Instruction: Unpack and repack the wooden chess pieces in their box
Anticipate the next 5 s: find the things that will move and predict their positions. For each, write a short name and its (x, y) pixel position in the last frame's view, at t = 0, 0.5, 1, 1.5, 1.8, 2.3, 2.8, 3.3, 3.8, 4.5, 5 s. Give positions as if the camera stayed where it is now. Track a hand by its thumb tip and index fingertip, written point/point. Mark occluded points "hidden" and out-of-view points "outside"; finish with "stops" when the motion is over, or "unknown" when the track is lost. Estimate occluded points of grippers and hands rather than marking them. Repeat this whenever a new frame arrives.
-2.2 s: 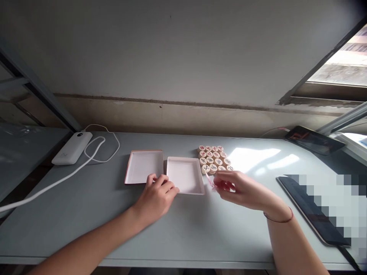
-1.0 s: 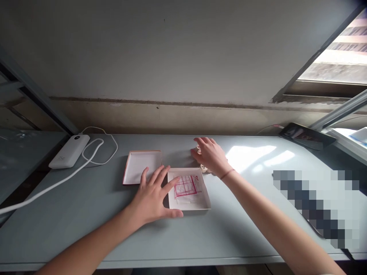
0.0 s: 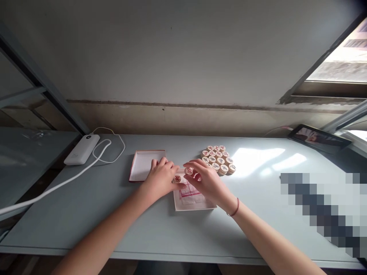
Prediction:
round wooden piece, red character: (189, 171) (180, 173) hidden hidden hidden hidden hidden hidden hidden hidden hidden
round wooden piece, red character: (210, 148) (210, 148) (210, 144) (210, 140) (205, 149) (196, 170) (187, 173) stops
round wooden piece, red character: (216, 148) (216, 148) (216, 148) (216, 148) (216, 148) (216, 148) (216, 148) (216, 144) (216, 140) (210, 163) (196, 175)
left hand: (183, 183)/(179, 174) (180, 183)/(179, 174) (179, 174)/(184, 172) (182, 176)/(185, 165) (192, 170)/(198, 159) (184, 177)/(186, 175) (180, 181)/(187, 174) (183, 176)/(185, 174) (188, 178)/(189, 167) (195, 178)/(195, 180) (190, 181)/(195, 170)
right hand: (188, 175)/(182, 171) (184, 179)/(176, 177) (208, 146)/(208, 144) (204, 144)/(203, 142) (191, 167)/(191, 163) (195, 174)/(191, 168) (190, 177)/(186, 178) (215, 146)/(215, 144) (211, 145)/(210, 142) (205, 165)/(203, 162) (199, 179)/(198, 181)

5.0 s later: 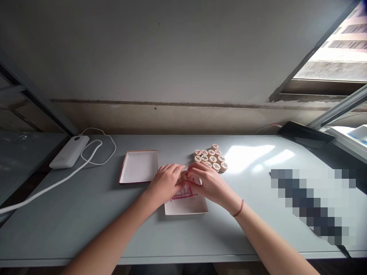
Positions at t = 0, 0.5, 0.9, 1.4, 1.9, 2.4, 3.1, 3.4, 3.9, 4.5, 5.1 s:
round wooden piece, red character: (215, 146) (215, 146) (215, 146) (193, 165) (204, 162) (195, 177) (190, 175) stops
round wooden piece, red character: (198, 152) (198, 152) (198, 152) (198, 152) (198, 152) (198, 152) (196, 151) (195, 151) (174, 169) (183, 169) (171, 185)
left hand: (182, 181)/(186, 170) (188, 182)/(189, 172) (186, 180)/(188, 175) (192, 175)/(193, 159) (195, 181)/(197, 181) (185, 177)/(184, 176) (170, 217)/(170, 216) (167, 197)/(167, 195) (172, 180)/(175, 166) (171, 193)/(172, 194) (158, 179)/(165, 178)
right hand: (190, 179)/(190, 181) (202, 159)/(203, 159) (212, 147)/(214, 147) (192, 167)/(190, 163) (201, 162)/(199, 161) (197, 177)/(192, 174) (195, 156)/(195, 153) (195, 154)/(193, 151) (169, 173)/(170, 169) (183, 175)/(177, 170) (175, 187)/(173, 188)

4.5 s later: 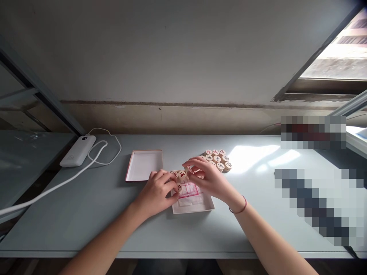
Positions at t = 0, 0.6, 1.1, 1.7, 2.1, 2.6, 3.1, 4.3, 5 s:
white box tray: (192, 192) (191, 194) (190, 194) (191, 191) (188, 187) stops
round wooden piece, red character: (189, 168) (177, 183) (176, 185) (175, 181) (175, 178) hidden hidden hidden hidden
round wooden piece, red character: (209, 152) (209, 152) (209, 152) (207, 150) (201, 151) (193, 164) (190, 171) (181, 177) (181, 177)
round wooden piece, red character: (216, 152) (216, 152) (216, 152) (216, 152) (216, 152) (216, 152) (216, 152) (215, 150) (196, 163)
left hand: (176, 191)/(178, 192) (164, 178)/(171, 177) (162, 178)/(171, 179) (190, 214)/(185, 203) (190, 203)/(188, 196) (185, 179)/(189, 176) (183, 181)/(183, 181) (175, 180)/(180, 168) (192, 172)/(196, 159)
right hand: (188, 174)/(183, 169) (180, 185)/(179, 186) (179, 184)/(177, 183) (204, 154)/(204, 150) (197, 152)/(197, 150) (193, 164)/(192, 164) (191, 175)/(186, 171) (212, 150)/(212, 148) (197, 162)/(194, 159)

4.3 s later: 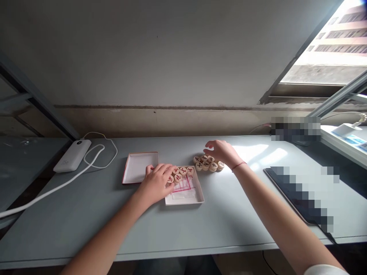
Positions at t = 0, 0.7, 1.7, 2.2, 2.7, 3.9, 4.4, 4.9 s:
round wooden piece, red character: (209, 150) (191, 162) (194, 161) (193, 166) (187, 177) (183, 175) stops
round wooden piece, red character: (216, 152) (216, 152) (216, 152) (216, 152) (216, 152) (209, 148) (201, 159) (197, 167)
left hand: (172, 181)/(176, 169) (187, 172)/(190, 159) (188, 179)/(190, 182) (186, 178)/(187, 183) (184, 182)/(183, 167) (185, 178)/(183, 161) (190, 181)/(190, 180) (191, 180)/(191, 180)
right hand: (206, 151)/(206, 149) (192, 162)/(189, 160) (198, 158)/(196, 157) (193, 165)/(192, 163) (190, 180)/(189, 181) (206, 152)/(206, 153) (199, 160)/(199, 158) (196, 173)/(194, 170)

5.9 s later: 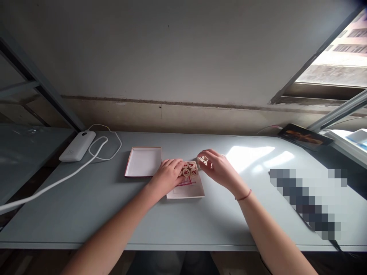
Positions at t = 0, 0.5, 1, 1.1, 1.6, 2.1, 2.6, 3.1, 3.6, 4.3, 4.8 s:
white box tray: (185, 180) (185, 179) (178, 170) stops
round wooden piece, black character: (200, 157) (199, 158) (198, 158) (198, 158) (185, 160) (185, 165) (173, 170) (166, 173) (167, 171) hidden hidden
round wooden piece, black character: hidden hidden hidden hidden (180, 161) (172, 173) (168, 174) hidden hidden hidden hidden
round wooden piece, black character: hidden hidden hidden hidden hidden (207, 154) (207, 154) (207, 154) (206, 154) (186, 163) (192, 163)
left hand: (183, 176)/(186, 165) (191, 198)/(187, 196) (184, 185)/(182, 186) (184, 184)/(182, 186) (186, 169)/(187, 155) (170, 175)/(171, 178) (162, 171)/(167, 172) (155, 167)/(164, 169) (156, 167)/(165, 169) (179, 173)/(182, 159) (177, 175)/(178, 176)
right hand: (200, 163)/(197, 162) (200, 157)/(195, 160) (202, 158)/(196, 162) (201, 159)/(196, 161) (187, 160)/(185, 157) (185, 168)/(180, 165) (176, 174)/(175, 176) (174, 180)/(166, 179) (203, 154)/(199, 151) (185, 165)/(184, 161) (191, 163)/(190, 160)

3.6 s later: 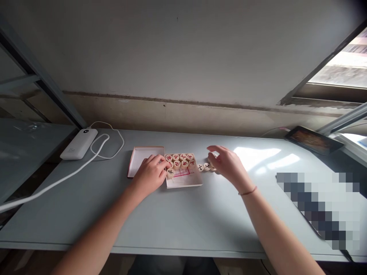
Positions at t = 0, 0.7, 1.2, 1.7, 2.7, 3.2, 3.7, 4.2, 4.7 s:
round wooden piece, black character: (212, 156) (192, 165) (198, 165) (191, 168) (178, 171) (178, 171) (178, 171) (178, 171) hidden
round wooden piece, black character: hidden hidden hidden hidden hidden (219, 164) (221, 161) (222, 156) (193, 165)
left hand: (160, 168)/(168, 170) (185, 175)/(188, 160) (182, 177)/(182, 178) (181, 179)/(181, 175) (181, 184)/(178, 172) (180, 184)/(180, 172) (181, 184)/(181, 172) (182, 181)/(184, 168) (193, 166)/(194, 166)
right hand: (208, 155)/(204, 152) (191, 167)/(189, 162) (197, 165)/(195, 162) (192, 172)/(190, 169) (208, 166)/(200, 158) (221, 170)/(209, 159) (225, 161)/(216, 158) (221, 156)/(219, 155) (225, 149)/(216, 155)

